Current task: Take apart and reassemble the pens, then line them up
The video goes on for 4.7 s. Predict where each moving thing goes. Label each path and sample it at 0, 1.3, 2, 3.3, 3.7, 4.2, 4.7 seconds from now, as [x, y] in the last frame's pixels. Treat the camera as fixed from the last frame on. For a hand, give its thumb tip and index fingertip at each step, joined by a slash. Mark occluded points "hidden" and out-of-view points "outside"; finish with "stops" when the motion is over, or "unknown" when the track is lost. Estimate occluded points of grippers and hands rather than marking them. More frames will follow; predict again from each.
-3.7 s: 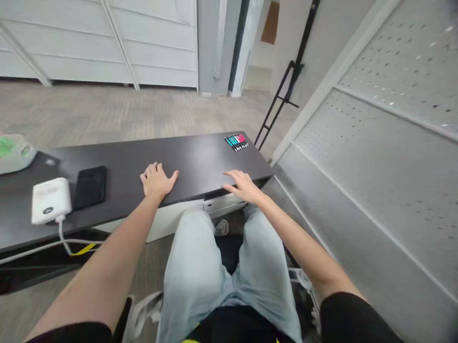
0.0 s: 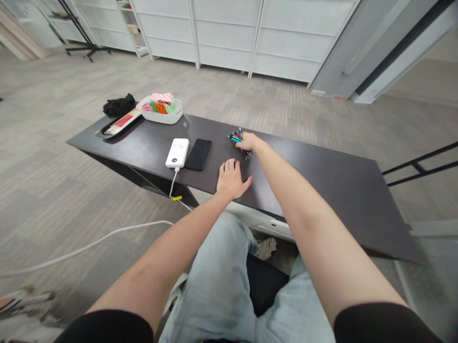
bunch of teal and pink pens: [239, 140] [227, 147] stops
pink pen barrel: hidden hidden hidden hidden hidden [244, 152] [255, 158]
left hand: [253, 176]/[243, 162] [248, 176]/[234, 155] [249, 175]/[238, 154] [251, 177]/[242, 155] stops
right hand: [238, 146]/[244, 144] [235, 147]/[235, 143] [282, 169]/[282, 154] [263, 169]/[257, 154] [243, 165]/[232, 158] [251, 157]/[241, 145] [266, 154]/[266, 153]

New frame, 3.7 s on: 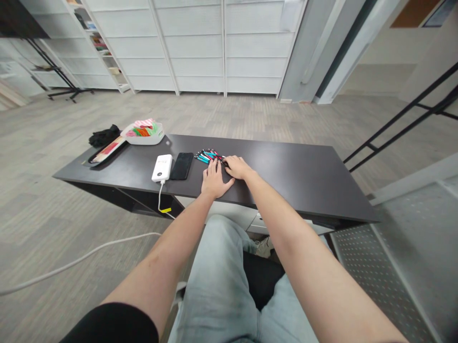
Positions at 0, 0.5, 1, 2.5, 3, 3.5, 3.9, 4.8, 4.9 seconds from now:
pink pen barrel: hidden [223, 157] [232, 161] [274, 181] [261, 177] [263, 176] [263, 175] [271, 186] [271, 185]
black pen grip section: hidden hidden [238, 157] [280, 174] [266, 181] [267, 179] [268, 179] [263, 184] [262, 183]
left hand: [233, 178]/[222, 160] [233, 178]/[224, 160] [232, 177]/[222, 161] [271, 185]/[273, 187] [262, 172]/[265, 173] [262, 174]/[265, 175] [262, 172]/[265, 175] [258, 179]/[254, 188] [258, 179]/[253, 188]
right hand: [224, 169]/[214, 164] [230, 161]/[219, 152] [241, 156]/[240, 154] [274, 177]/[274, 179] [267, 182]/[265, 185] [268, 181]/[267, 187] [268, 182]/[268, 186] [264, 186]/[262, 188] [264, 185]/[262, 187]

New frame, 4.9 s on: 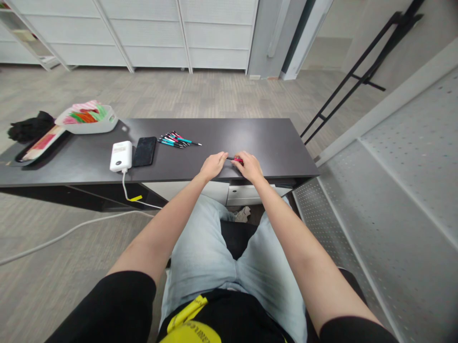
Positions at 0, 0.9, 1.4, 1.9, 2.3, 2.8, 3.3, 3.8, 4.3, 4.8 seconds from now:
left hand: [226, 155]/[222, 164] [224, 152]/[220, 162] [215, 151]/[219, 149] [216, 155]/[220, 148] [223, 155]/[218, 142] [229, 161]/[232, 162] stops

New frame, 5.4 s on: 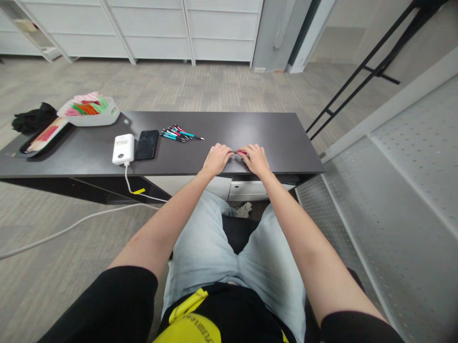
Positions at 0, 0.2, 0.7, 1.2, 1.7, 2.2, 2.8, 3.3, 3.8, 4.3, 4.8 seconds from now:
black pen grip section: hidden [231, 152] [224, 144] [217, 142] [216, 142] [219, 149] stops
left hand: [233, 154]/[233, 159] [231, 152]/[232, 158] [225, 146]/[229, 148] [218, 144]/[219, 142] [221, 146]/[219, 144] [228, 150]/[220, 156] [226, 151]/[223, 155] [228, 151]/[230, 153] [220, 146]/[222, 145] [226, 153]/[227, 153] [226, 151]/[228, 151]

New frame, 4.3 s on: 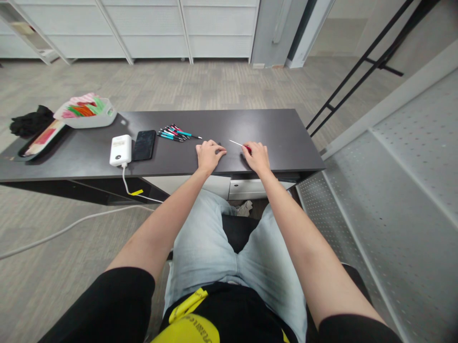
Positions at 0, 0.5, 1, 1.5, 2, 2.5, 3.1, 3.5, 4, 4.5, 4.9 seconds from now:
pink pen barrel: [246, 148] [246, 147] [244, 150] [246, 146] [247, 145] [245, 145] [245, 144] [247, 145] [239, 147] [233, 139] [241, 143]
white pen refill: [237, 143] [236, 144] [232, 148] [234, 145] [229, 146] [227, 147] stops
left hand: [224, 151]/[225, 152] [224, 150]/[226, 150] [226, 150]/[225, 143] [223, 145]/[223, 149] [229, 153]/[224, 161] [222, 148]/[226, 148] [227, 151]/[229, 150] [210, 149]/[208, 143] [208, 151]/[207, 146] stops
right hand: [242, 146]/[241, 151] [242, 147]/[240, 151] [239, 150]/[237, 153] [242, 146]/[240, 149] [246, 145]/[241, 146] [244, 146]/[240, 145] [243, 148]/[239, 141] [243, 147]/[241, 145] [237, 147]/[237, 148] [233, 143]/[232, 143] [244, 141]/[244, 141]

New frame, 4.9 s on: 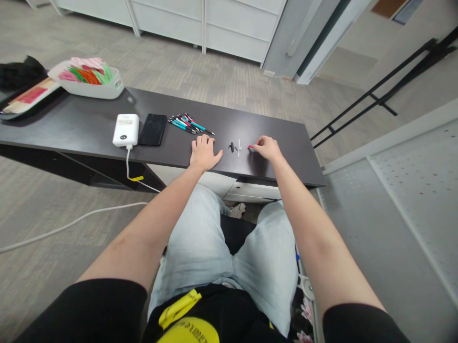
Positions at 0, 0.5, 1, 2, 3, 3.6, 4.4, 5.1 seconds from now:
pink pen barrel: [252, 147] [251, 152] [251, 149] [256, 143] [241, 153] [257, 143] stops
white pen refill: [238, 148] [238, 148] [238, 148] [238, 148] [238, 148] [238, 148] [245, 154] [247, 159]
left hand: [221, 151]/[216, 143] [220, 152]/[216, 143] [217, 149]/[214, 142] [237, 149]/[239, 150] [235, 155]/[234, 154] [239, 160]/[239, 155] [234, 155]/[233, 158] [236, 156]/[236, 156]
right hand: [255, 145]/[255, 145] [260, 147]/[258, 150] [251, 148]/[253, 153] [253, 147]/[253, 147] [241, 154]/[239, 155] [252, 145]/[251, 145] [258, 143]/[258, 143] [257, 144]/[255, 142]

